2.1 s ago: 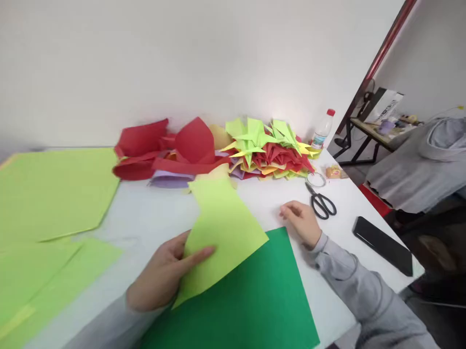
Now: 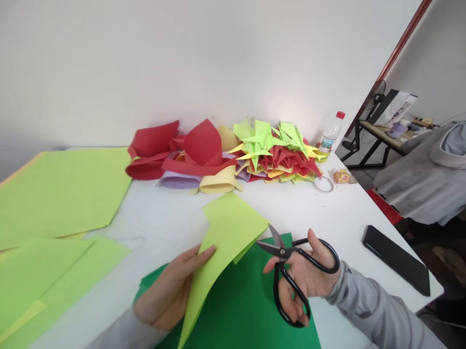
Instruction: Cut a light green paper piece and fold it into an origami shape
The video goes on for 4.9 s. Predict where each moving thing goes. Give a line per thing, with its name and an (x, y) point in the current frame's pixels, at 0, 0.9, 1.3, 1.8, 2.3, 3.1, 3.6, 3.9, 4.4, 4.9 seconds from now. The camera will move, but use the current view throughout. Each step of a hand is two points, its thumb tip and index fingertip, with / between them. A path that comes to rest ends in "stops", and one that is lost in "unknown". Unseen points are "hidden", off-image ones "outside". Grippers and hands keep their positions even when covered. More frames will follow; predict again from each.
light green paper piece: (224, 242) (222, 241) (225, 243) (222, 257) (222, 259) (218, 253) (217, 252) stops
left hand: (227, 257)/(229, 238) (225, 251)/(227, 235) (227, 252)/(231, 236) (229, 266)/(231, 246) (238, 265)/(234, 253) (237, 265)/(234, 257) stops
right hand: (304, 224)/(260, 274) (293, 230)/(258, 283) (298, 225)/(259, 269) (304, 225)/(260, 266) (303, 224)/(260, 268) (303, 227)/(261, 267) (302, 227)/(258, 270) stops

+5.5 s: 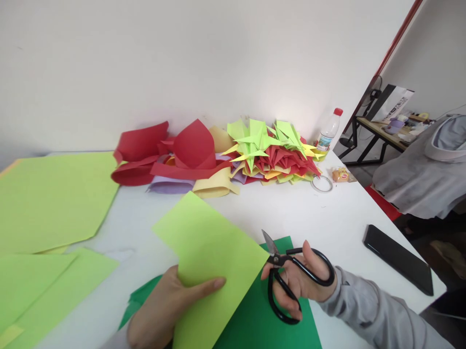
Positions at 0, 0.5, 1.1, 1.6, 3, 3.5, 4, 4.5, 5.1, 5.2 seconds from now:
light green paper piece: (212, 260) (212, 259) (213, 260) (214, 262) (216, 266) (218, 266) (219, 263) (211, 267) (216, 271) (215, 271)
left hand: (233, 277)/(229, 266) (232, 276)/(226, 264) (230, 268)/(227, 264) (233, 273)/(230, 264) (232, 273)/(230, 265) (235, 276)/(232, 267) (230, 275)/(228, 268) (231, 269)/(220, 269) (231, 272)/(229, 264) (232, 271)/(230, 263)
right hand: (305, 233)/(258, 281) (305, 234)/(262, 281) (304, 240)/(261, 282) (306, 236)/(292, 306) unknown

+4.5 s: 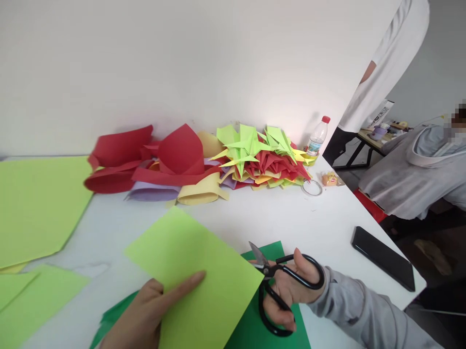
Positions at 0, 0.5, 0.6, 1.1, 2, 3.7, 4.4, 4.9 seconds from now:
light green paper piece: (199, 276) (203, 280) (203, 280) (203, 280) (202, 280) (203, 281) (217, 288) (217, 290)
left hand: (220, 276)/(208, 278) (220, 280)/(218, 272) (221, 279)/(219, 271) (219, 276)/(218, 265) (218, 274)/(217, 267) (218, 276)/(219, 262) (229, 283)/(232, 273) (228, 284)/(231, 270)
right hand: (284, 242)/(240, 282) (283, 247)/(252, 307) (290, 245)/(246, 295) (297, 242)/(243, 271) unknown

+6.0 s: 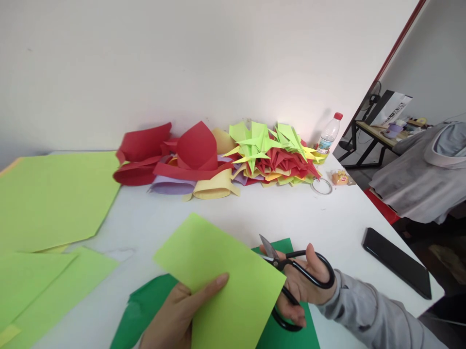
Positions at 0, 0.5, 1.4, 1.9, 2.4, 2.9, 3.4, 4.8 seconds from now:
light green paper piece: (225, 279) (226, 277) (230, 281) (227, 279) (228, 280) (235, 285) (233, 283) (243, 290)
left hand: (236, 276)/(237, 262) (224, 268)/(222, 270) (236, 273)/(241, 266) (235, 275)/(236, 262) (233, 274)/(238, 262) (239, 280)/(242, 270) (237, 277)/(240, 269) (238, 275)/(242, 261)
right hand: (311, 240)/(255, 254) (310, 236)/(252, 259) (308, 251)/(251, 257) (311, 241)/(251, 252) (310, 246)/(252, 256) (307, 248)/(247, 261) (307, 247)/(251, 255) (293, 242)/(255, 270)

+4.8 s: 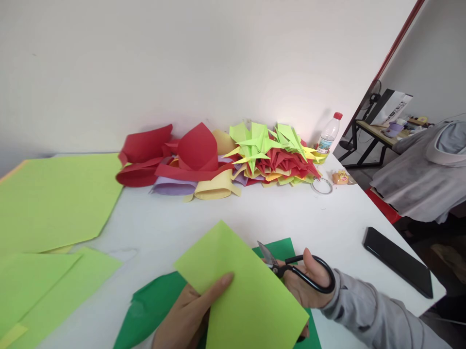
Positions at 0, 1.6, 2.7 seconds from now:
right hand: (294, 242)/(255, 269) (297, 248)/(250, 271) (304, 251)/(252, 265)

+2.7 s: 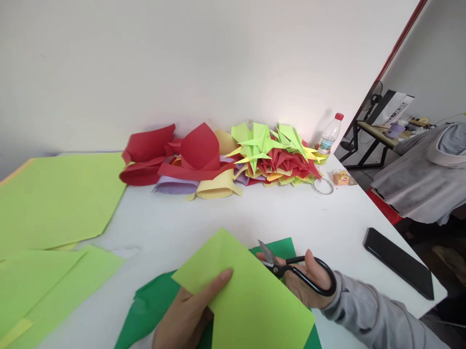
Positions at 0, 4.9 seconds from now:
light green paper piece: (248, 295) (254, 307)
left hand: (239, 270)/(238, 256) (247, 276)/(248, 267)
right hand: (305, 250)/(253, 264) (295, 250)/(249, 276)

